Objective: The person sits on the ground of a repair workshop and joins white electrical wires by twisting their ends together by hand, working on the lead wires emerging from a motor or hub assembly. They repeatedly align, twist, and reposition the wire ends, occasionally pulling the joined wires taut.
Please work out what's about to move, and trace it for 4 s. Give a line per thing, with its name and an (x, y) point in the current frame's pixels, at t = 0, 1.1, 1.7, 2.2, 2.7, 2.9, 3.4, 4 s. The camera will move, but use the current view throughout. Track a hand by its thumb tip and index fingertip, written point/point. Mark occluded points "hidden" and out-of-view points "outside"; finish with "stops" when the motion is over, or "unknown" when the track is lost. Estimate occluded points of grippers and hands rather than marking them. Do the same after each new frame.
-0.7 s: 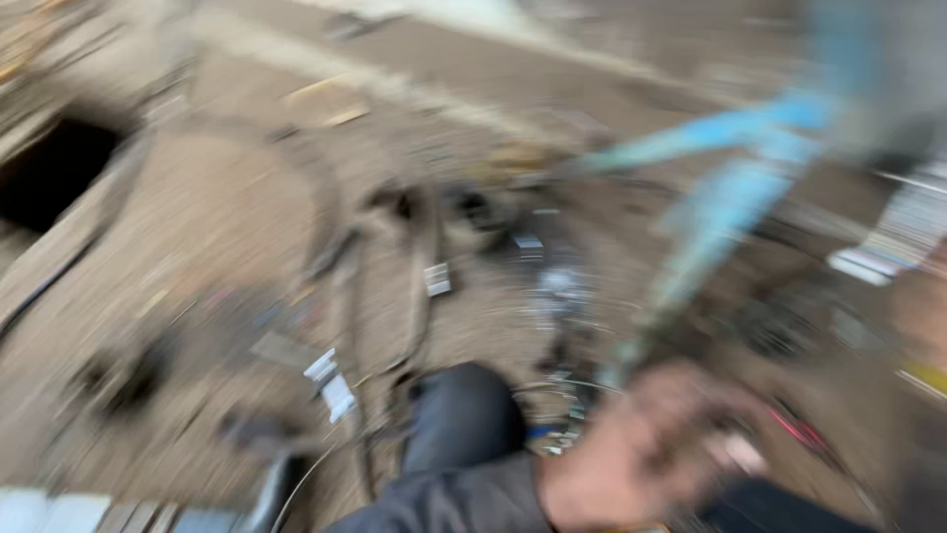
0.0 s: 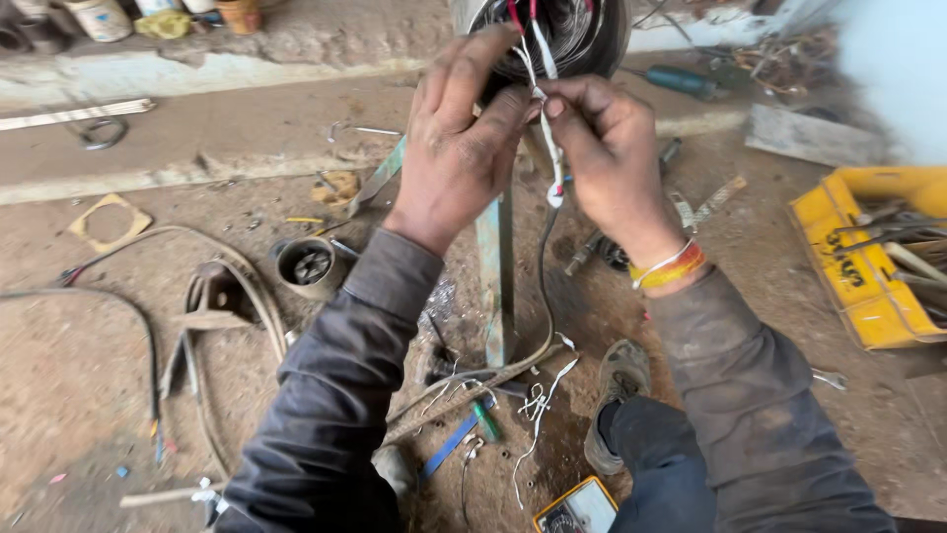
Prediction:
white insulated lead wires: (547, 126) (569, 125) (561, 131) (566, 133) (563, 132) (562, 125) (565, 115) (565, 79)
left hand: (533, 107)/(531, 87) (541, 86)/(532, 66) (548, 131)/(532, 132) (572, 62)/(563, 56) (542, 71)/(532, 68) (559, 85)/(573, 53) (574, 91)/(569, 101) (567, 132)/(561, 136)
right hand: (554, 98)/(539, 90) (581, 102)/(571, 101) (564, 107)/(556, 97) (557, 128)/(569, 103) (574, 105)/(573, 106) (600, 96)/(583, 122) (608, 76)/(599, 125) (556, 122)/(557, 112)

